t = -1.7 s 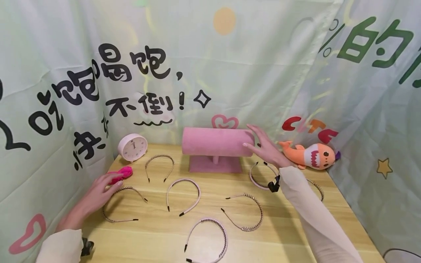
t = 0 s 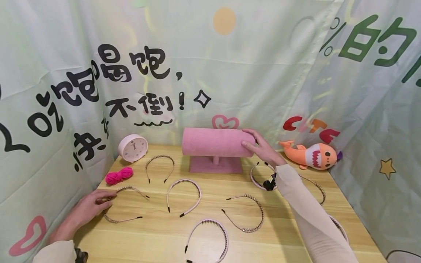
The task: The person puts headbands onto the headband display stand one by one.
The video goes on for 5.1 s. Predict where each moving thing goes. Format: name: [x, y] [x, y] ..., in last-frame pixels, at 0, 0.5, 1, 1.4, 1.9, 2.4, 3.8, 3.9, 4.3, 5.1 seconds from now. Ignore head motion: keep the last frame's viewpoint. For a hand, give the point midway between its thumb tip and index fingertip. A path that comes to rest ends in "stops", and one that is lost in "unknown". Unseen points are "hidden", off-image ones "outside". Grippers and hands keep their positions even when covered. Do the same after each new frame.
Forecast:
beige-pink toothed headband: [124, 204] [119, 203] [118, 201] [120, 200] [120, 198] [120, 193] [150, 159] [153, 157] [162, 148] [179, 142]
left hand: [117, 200] [111, 196] [107, 195] [107, 195] [107, 191] [108, 182] [144, 149] [148, 146] [161, 138] [178, 130]

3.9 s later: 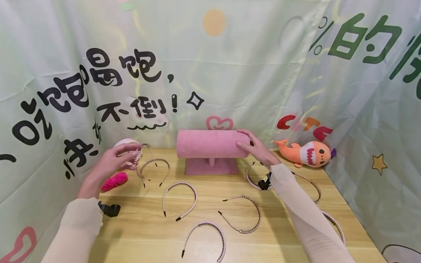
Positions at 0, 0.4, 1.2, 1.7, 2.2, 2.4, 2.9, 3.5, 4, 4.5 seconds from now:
beige-pink toothed headband: [145, 161] [155, 152] [172, 144] [178, 144] [180, 144] [179, 145] [180, 145] [189, 145] [196, 146] [201, 146]
left hand: [141, 150] [153, 141] [171, 132] [180, 132] [183, 132] [182, 132] [183, 133] [191, 133] [199, 133] [204, 134]

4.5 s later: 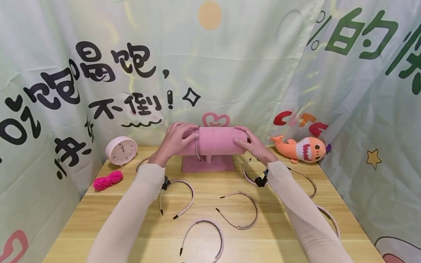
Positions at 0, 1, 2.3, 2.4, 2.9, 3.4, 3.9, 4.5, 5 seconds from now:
beige-pink toothed headband: [198, 143] [204, 143] [210, 144] stops
left hand: [201, 131] [206, 132] [213, 133] [213, 133] [211, 132] [188, 140] [177, 162] [177, 184] [177, 189]

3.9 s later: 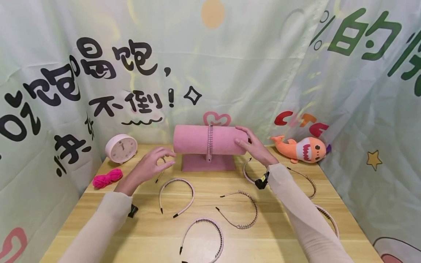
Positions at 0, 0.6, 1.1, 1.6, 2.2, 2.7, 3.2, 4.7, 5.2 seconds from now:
light pink toothed headband: [177, 197] [177, 197] [177, 198] [177, 197] [174, 195] [169, 194] [165, 195] stops
left hand: [178, 161] [177, 183] [177, 188] [178, 186] [173, 180] [167, 180] [162, 181] [156, 186] [153, 182]

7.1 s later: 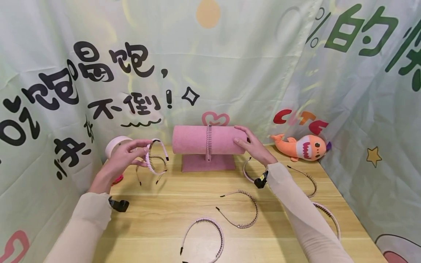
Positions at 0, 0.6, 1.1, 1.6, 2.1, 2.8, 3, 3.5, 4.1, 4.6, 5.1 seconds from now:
light pink toothed headband: [157, 157] [163, 147] [169, 141] [174, 140] [176, 140] [177, 140] [179, 140] [186, 140] [193, 140] [199, 141] [200, 140]
left hand: [153, 146] [163, 134] [170, 129] [176, 127] [178, 126] [180, 131] [182, 131] [189, 131] [196, 131] [202, 132] [205, 132]

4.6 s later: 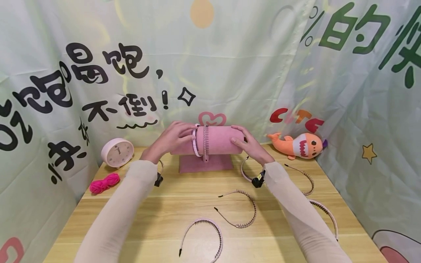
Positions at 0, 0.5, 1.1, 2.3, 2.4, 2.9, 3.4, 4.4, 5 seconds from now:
light pink toothed headband: [201, 242] [201, 242] [201, 242] [201, 242] [201, 242] [201, 242] [201, 242] [194, 226] [188, 219]
left hand: [199, 132] [201, 132] [197, 132] [189, 178] [192, 184] [207, 215] [213, 225] [199, 207] [188, 200]

